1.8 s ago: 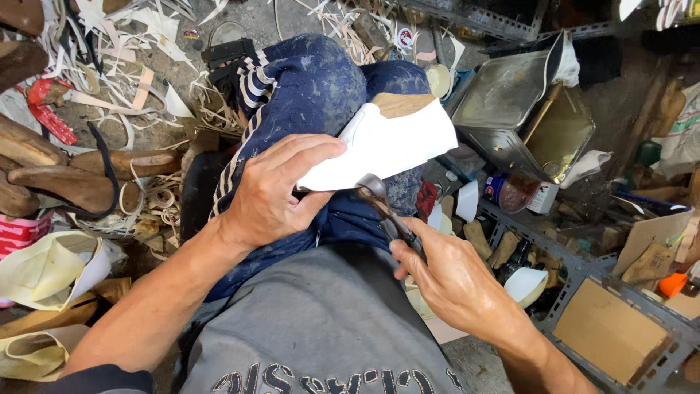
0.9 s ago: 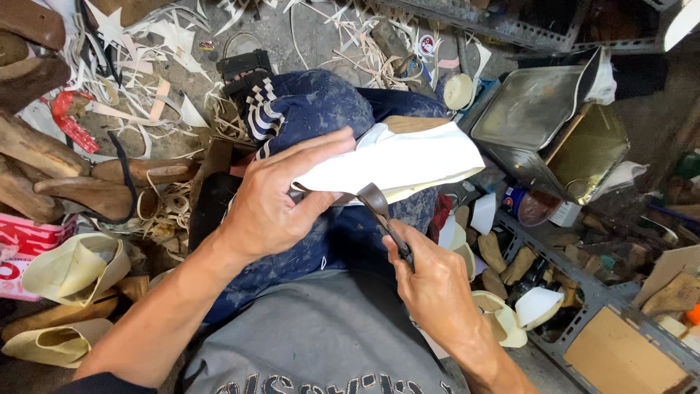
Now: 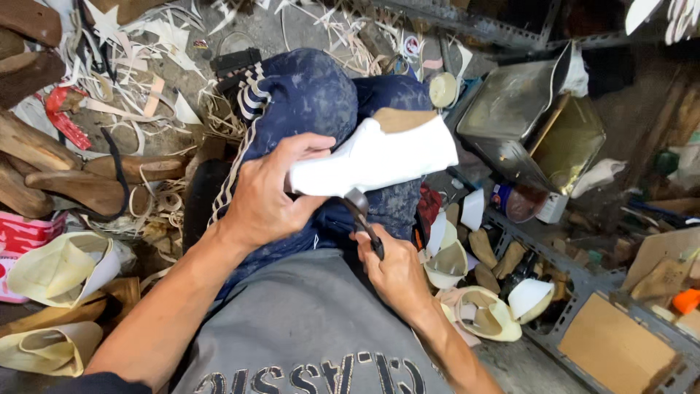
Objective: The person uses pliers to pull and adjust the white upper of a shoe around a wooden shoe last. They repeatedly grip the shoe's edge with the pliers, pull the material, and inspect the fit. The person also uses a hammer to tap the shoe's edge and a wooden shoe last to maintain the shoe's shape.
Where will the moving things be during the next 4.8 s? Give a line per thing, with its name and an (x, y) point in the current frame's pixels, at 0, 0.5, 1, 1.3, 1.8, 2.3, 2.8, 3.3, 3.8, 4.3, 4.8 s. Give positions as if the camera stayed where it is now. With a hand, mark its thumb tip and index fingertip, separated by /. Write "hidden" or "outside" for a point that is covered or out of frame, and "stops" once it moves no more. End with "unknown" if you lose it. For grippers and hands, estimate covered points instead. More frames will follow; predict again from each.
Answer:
white shoe upper on wooden last: (377, 153) (380, 149) (382, 145) (376, 143) (371, 144) (369, 140) (366, 214) (344, 172) (330, 158) (352, 143) (327, 137)
metal lasting pliers: (365, 221) (355, 211) (384, 200) (354, 169) (368, 168) (358, 167) (517, 169) (423, 198) (419, 189) stops
left hand: (335, 183)/(330, 138) (344, 190)/(332, 140) (338, 163)/(336, 123) (326, 166)/(339, 129) (322, 164)/(340, 125) (321, 169)/(340, 129) (300, 236)/(316, 215) (325, 188)/(342, 157) (314, 174)/(325, 139) (309, 119)/(354, 93) (273, 105)/(337, 99)
right hand: (360, 229)/(356, 249) (352, 221)/(348, 226) (381, 230)/(387, 190) (378, 211)/(373, 181) (373, 208)/(383, 177) (371, 209)/(366, 178) (452, 176)/(474, 172) (419, 201)/(403, 203) (421, 187)/(405, 189) stops

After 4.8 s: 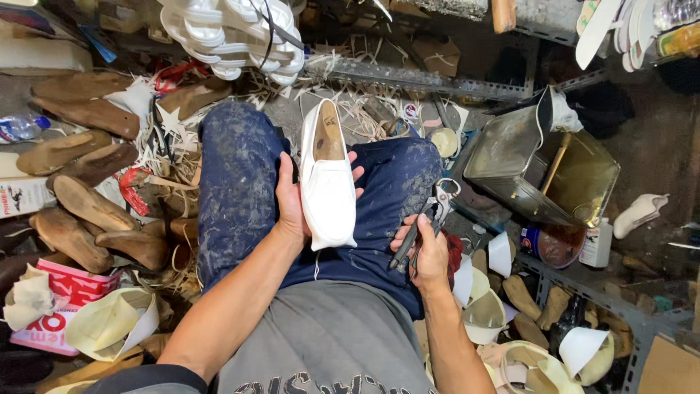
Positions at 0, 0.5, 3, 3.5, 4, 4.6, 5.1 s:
white shoe upper on wooden last: (328, 177) (330, 181) (302, 173) (322, 191) (346, 206) (346, 202) (340, 159)
metal lasting pliers: (428, 221) (427, 223) (392, 289) (387, 281) (425, 191) (423, 136) (413, 202)
left hand: (282, 154)/(335, 146) (283, 152)/(347, 148) (272, 178)/(335, 155) (300, 192)/(331, 161) (349, 170)/(339, 145) (369, 152)/(359, 152) (351, 172)/(337, 129)

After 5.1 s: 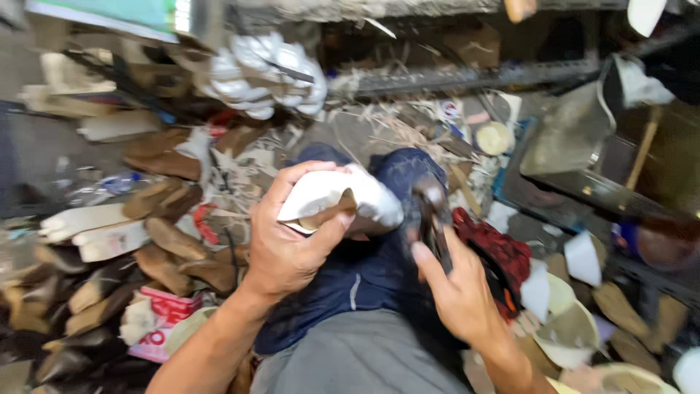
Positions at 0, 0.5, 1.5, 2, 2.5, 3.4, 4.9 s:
white shoe upper on wooden last: (339, 200) (341, 217) (356, 236) (351, 222) (356, 227) (350, 217) (351, 206)
metal lasting pliers: (432, 228) (368, 306) (394, 325) (381, 306) (388, 319) (371, 300) (371, 268)
left hand: (350, 212)/(334, 171) (338, 242)/(330, 206) (357, 282)/(354, 251) (354, 263)/(343, 226) (354, 271)/(353, 242) (338, 287)/(329, 241) (313, 243)/(316, 208)
right hand: (414, 250)/(408, 235) (376, 339)/(338, 312) (397, 355)/(395, 368) (382, 327)/(369, 319) (388, 351)/(369, 346) (368, 325)/(369, 339) (380, 292)/(378, 294)

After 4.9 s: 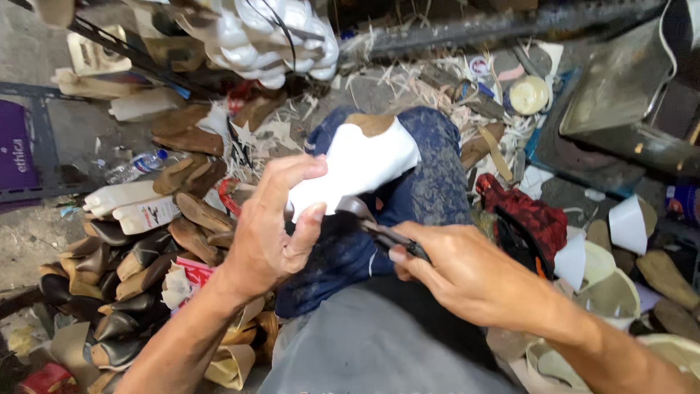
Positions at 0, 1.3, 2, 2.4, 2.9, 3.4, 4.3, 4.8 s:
white shoe upper on wooden last: (355, 164) (343, 163) (347, 154) (347, 157) (341, 154) (347, 149) (349, 167) (385, 195)
metal lasting pliers: (383, 232) (368, 250) (362, 211) (354, 218) (348, 265) (360, 200) (356, 232) (444, 268)
left hand: (316, 204)/(319, 169) (316, 191)/(308, 158) (309, 173)/(303, 148) (307, 180)/(300, 156) (298, 171)/(292, 147) (307, 167)/(298, 143) (317, 203)/(310, 172) (349, 186)/(347, 173)
right hand: (393, 256)/(392, 258) (374, 265)/(374, 251) (375, 232)/(375, 233) (374, 231)/(362, 218) (367, 267)/(360, 259) (368, 226)/(363, 211) (357, 241)/(366, 249) (534, 49)/(527, 33)

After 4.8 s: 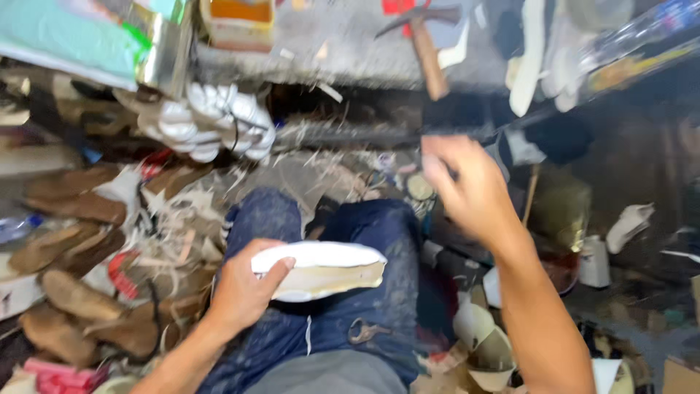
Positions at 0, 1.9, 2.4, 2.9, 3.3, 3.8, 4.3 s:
white shoe upper on wooden last: (319, 270) (305, 261) (313, 266) (303, 272) (288, 245) (254, 250) (289, 274)
hammer with wooden handle: (424, 46) (323, 272) (359, 253) (332, 250) (399, 89) (390, 53) (390, 53)
left hand: (287, 261)/(283, 249) (303, 268)/(290, 242) (293, 294)/(292, 262) (294, 295)/(290, 264) (297, 260)/(274, 228) (224, 267)/(276, 217) (264, 306)/(316, 242)
right hand: (428, 167)/(423, 156) (315, 272)/(306, 242) (361, 264)/(362, 254) (327, 270)/(331, 264) (399, 102)/(402, 88) (395, 141)/(392, 120) (394, 343)/(392, 334)

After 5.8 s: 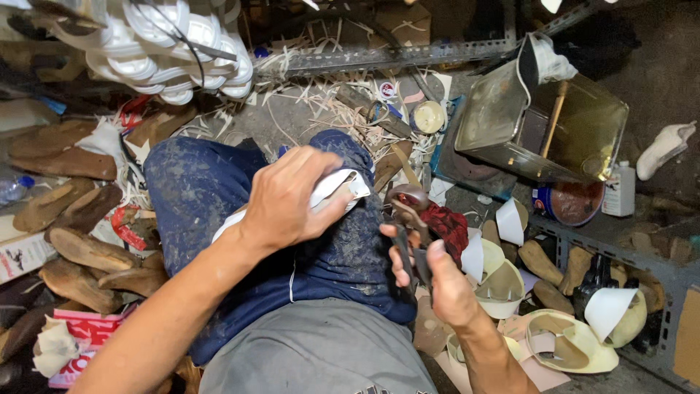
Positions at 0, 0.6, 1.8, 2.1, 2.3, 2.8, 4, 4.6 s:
white shoe upper on wooden last: (301, 206) (299, 211) (295, 223) (295, 208) (296, 218) (294, 227) (290, 212) (293, 217)
metal lasting pliers: (411, 232) (377, 243) (396, 246) (388, 295) (386, 246) (393, 253) (381, 244) (376, 248)
left hand: (348, 188)/(337, 170) (334, 212)/(339, 181) (346, 232)/(342, 204) (337, 218)/(331, 178) (337, 225)/(342, 188) (337, 236)/(350, 201) (337, 218)/(347, 174) (342, 231)/(355, 187)
right hand: (426, 245)/(386, 228) (375, 265)/(367, 257) (412, 279)/(409, 244) (389, 323)/(373, 306) (395, 270)/(391, 249) (410, 275)/(402, 250) (411, 273)/(400, 247) (397, 270)/(400, 251)

